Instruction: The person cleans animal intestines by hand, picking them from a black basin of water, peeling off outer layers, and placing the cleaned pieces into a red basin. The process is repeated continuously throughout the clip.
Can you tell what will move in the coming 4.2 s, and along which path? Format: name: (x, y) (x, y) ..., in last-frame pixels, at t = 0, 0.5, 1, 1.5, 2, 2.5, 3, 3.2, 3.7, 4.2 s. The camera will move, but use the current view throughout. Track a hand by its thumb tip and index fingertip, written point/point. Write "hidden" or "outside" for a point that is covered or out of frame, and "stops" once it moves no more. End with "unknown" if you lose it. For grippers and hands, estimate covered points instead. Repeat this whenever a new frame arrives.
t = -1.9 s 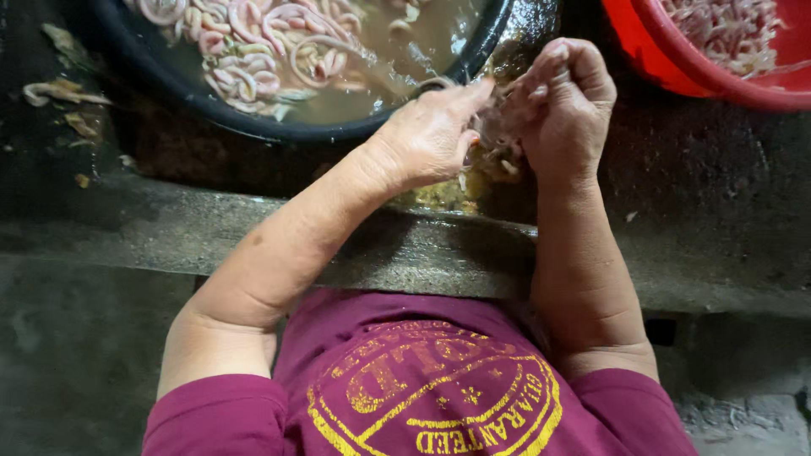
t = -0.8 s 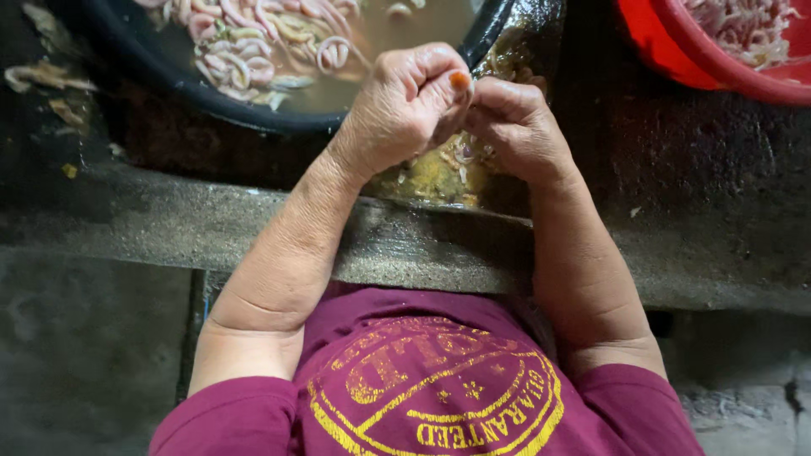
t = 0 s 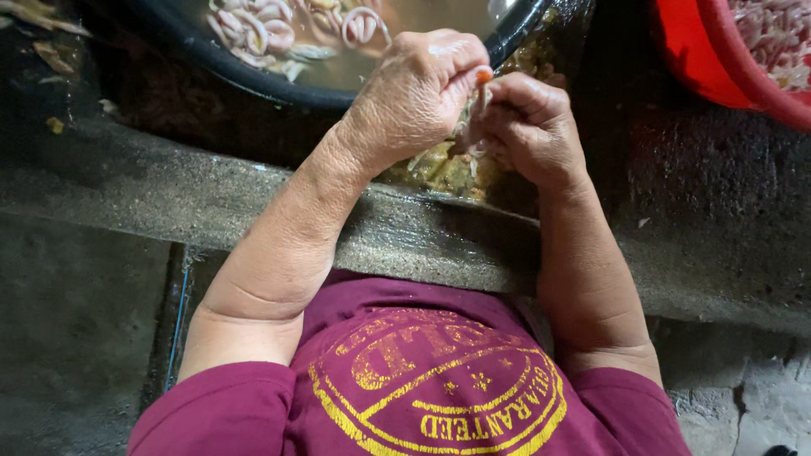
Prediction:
long pale pink intestine strand: (479, 101) (490, 62) (425, 41) (454, 59) (494, 109) (422, 20) (427, 107) (508, 118) (504, 107) (420, 47)
left hand: (488, 68)/(478, 71) (438, 23)/(444, 45) outside (417, 0)/(409, 12) (492, 107)/(483, 106) (424, 33)/(433, 53) (532, 142)/(550, 77) (464, 101)/(479, 87) (504, 86)/(525, 63) outside
right hand: (484, 110)/(485, 101) (577, 59)/(575, 68) (570, 120)/(557, 109) (477, 140)/(462, 120) (499, 113)/(490, 96) (526, 116)/(512, 111) (573, 90)/(552, 85) (594, 72)/(583, 69) (489, 117)/(483, 99) (502, 109)/(500, 111)

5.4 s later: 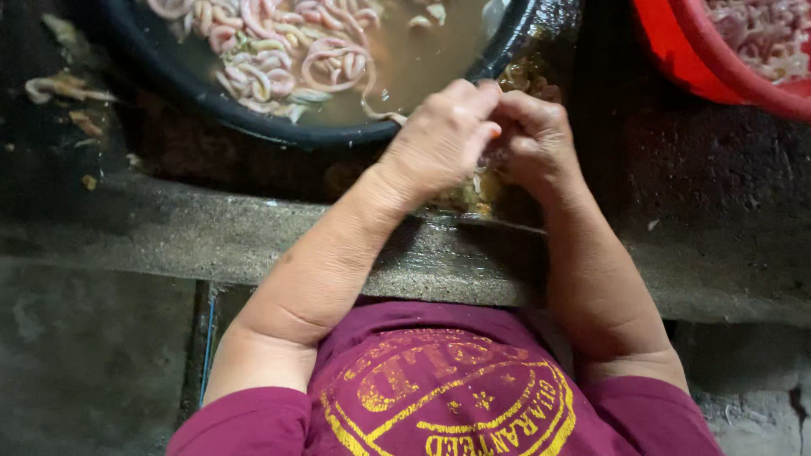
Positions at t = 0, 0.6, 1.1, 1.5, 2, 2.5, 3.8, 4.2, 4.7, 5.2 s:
long pale pink intestine strand: (403, 120) (490, 111) (467, 102) (494, 89) (492, 111) (496, 104) (497, 113) (484, 113) (463, 91) (468, 116)
left hand: (488, 122)/(492, 103) (479, 99)/(483, 103) (462, 59)/(470, 78) (481, 111)/(487, 98) (492, 116)/(480, 120) (484, 130)/(491, 114) (479, 128)/(480, 124) (483, 111)/(485, 129) (436, 67)/(444, 77) (459, 105)/(467, 115)
right hand: (493, 123)/(484, 117) (489, 117)/(489, 117) (489, 119)/(483, 119) (499, 118)/(495, 112) (496, 114)/(494, 117) (495, 129)/(494, 122) (495, 137)/(488, 126) (488, 131)/(483, 127) (477, 139)/(476, 136) (475, 140)/(473, 128)

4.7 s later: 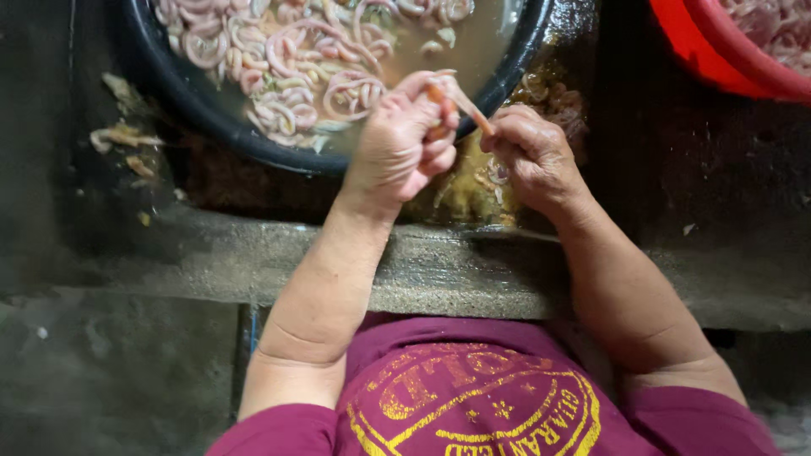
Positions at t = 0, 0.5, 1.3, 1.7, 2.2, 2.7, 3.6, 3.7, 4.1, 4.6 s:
long pale pink intestine strand: (466, 104) (475, 126) (411, 124) (450, 134) (497, 127) (418, 87) (407, 78) (427, 85) (492, 116) (432, 92)
left hand: (434, 86)/(443, 95) (460, 119)/(469, 128) (254, 14)/(277, 30) (405, 84)/(427, 81) (501, 123)/(507, 128) (231, 36)/(244, 34) (257, 33)/(271, 41) (312, 46)/(334, 52) (482, 115)/(491, 125) (354, 55)/(372, 58)
right hand: (489, 146)/(487, 144) (487, 148)/(483, 136) (511, 157)/(502, 146) (497, 140)/(491, 134) (505, 129)/(504, 125) (525, 123)/(518, 123) (518, 119)/(513, 116) (512, 124)/(507, 120) (508, 127)/(502, 120) (502, 125)/(496, 123)

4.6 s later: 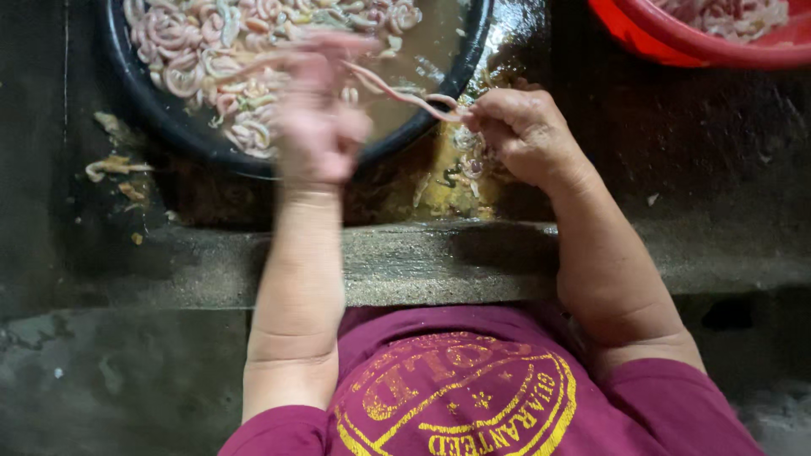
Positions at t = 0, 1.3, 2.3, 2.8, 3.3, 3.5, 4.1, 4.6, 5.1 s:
long pale pink intestine strand: (403, 96) (453, 107) (454, 95) (464, 96) (373, 71) (371, 76) (366, 45) hidden hidden
left hand: (322, 69)/(339, 70) (432, 99)/(442, 114) outside/(192, 4) (467, 107)/(468, 116) (326, 50)/(343, 76) (308, 42)/(331, 76) outside/(345, 13) outside (402, 43)/(402, 24)
right hand: (478, 120)/(471, 119) (473, 117)/(465, 115) (466, 119)/(458, 117) (479, 106)/(470, 98) (472, 112)/(463, 115) (481, 116)/(468, 118) (492, 159)/(479, 150) (485, 173)/(476, 154) (476, 176)/(470, 163)

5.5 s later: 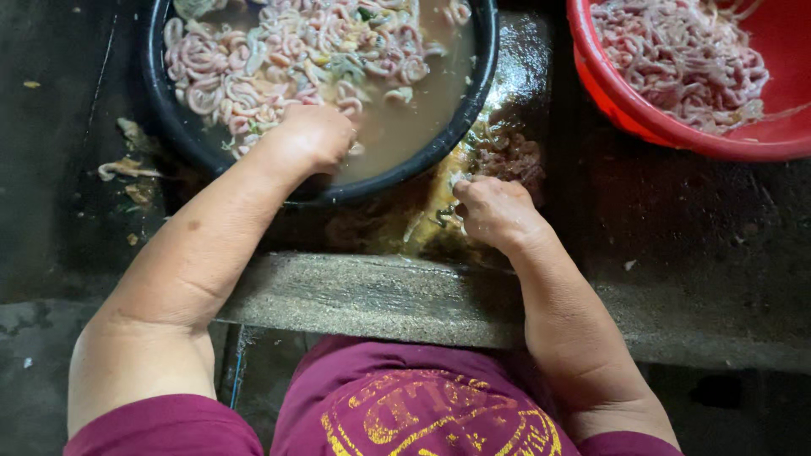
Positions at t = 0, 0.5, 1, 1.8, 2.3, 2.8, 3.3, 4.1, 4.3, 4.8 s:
tangled pink and yellowish intestine strand: hidden (315, 116) (387, 176) (487, 221) (480, 173) (468, 177) (481, 154) (412, 143) (414, 161) (437, 167)
left hand: (330, 154)/(334, 147) (317, 80)/(334, 85) (526, 182)/(537, 184) (472, 192)/(491, 180) (472, 152)/(486, 167) (471, 163)/(479, 160) (462, 161)/(468, 158) unknown
right hand: (472, 213)/(462, 200) (474, 211)/(467, 196) (448, 187)/(433, 155) (547, 174)/(514, 181) (513, 137)/(516, 130) (478, 173)/(467, 143) (495, 155)/(488, 150) (509, 181)/(493, 190) (481, 179)/(477, 183) (477, 185)/(468, 185)

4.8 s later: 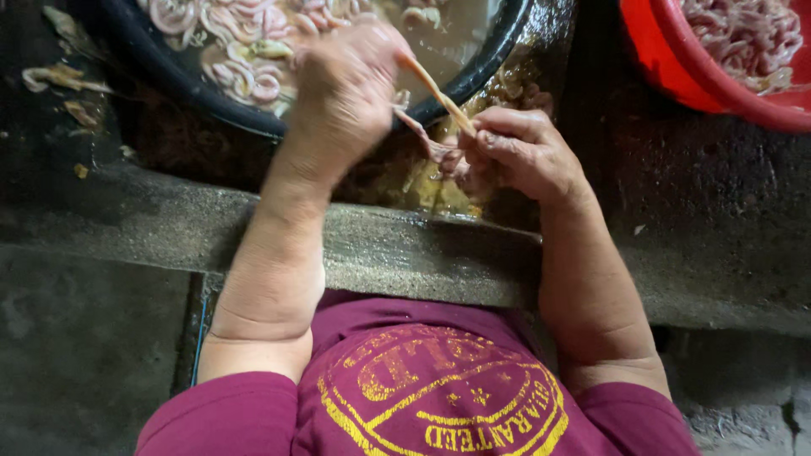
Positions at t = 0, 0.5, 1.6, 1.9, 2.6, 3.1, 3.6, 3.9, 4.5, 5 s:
tangled pink and yellowish intestine strand: (444, 114) (463, 140) (474, 126) (462, 139) (465, 132) (467, 139) (474, 124) (474, 142) (459, 147) (469, 161)
left hand: (395, 42)/(410, 62) (456, 103)/(472, 109) (470, 115)/(464, 123) (463, 112)/(465, 124) (461, 95)/(464, 102) (469, 93)/(467, 108) (456, 80)/(457, 96) (457, 91)/(459, 99) (456, 94)/(451, 99) (482, 138)/(489, 123)
right hand: (481, 141)/(470, 139) (457, 161)/(452, 150) (486, 118)/(480, 116) (466, 151)/(465, 129) (493, 140)/(476, 131) (472, 145)/(474, 133) (516, 138)/(493, 131) (527, 170)/(495, 163) (476, 142)/(482, 119) (480, 134)/(483, 124)

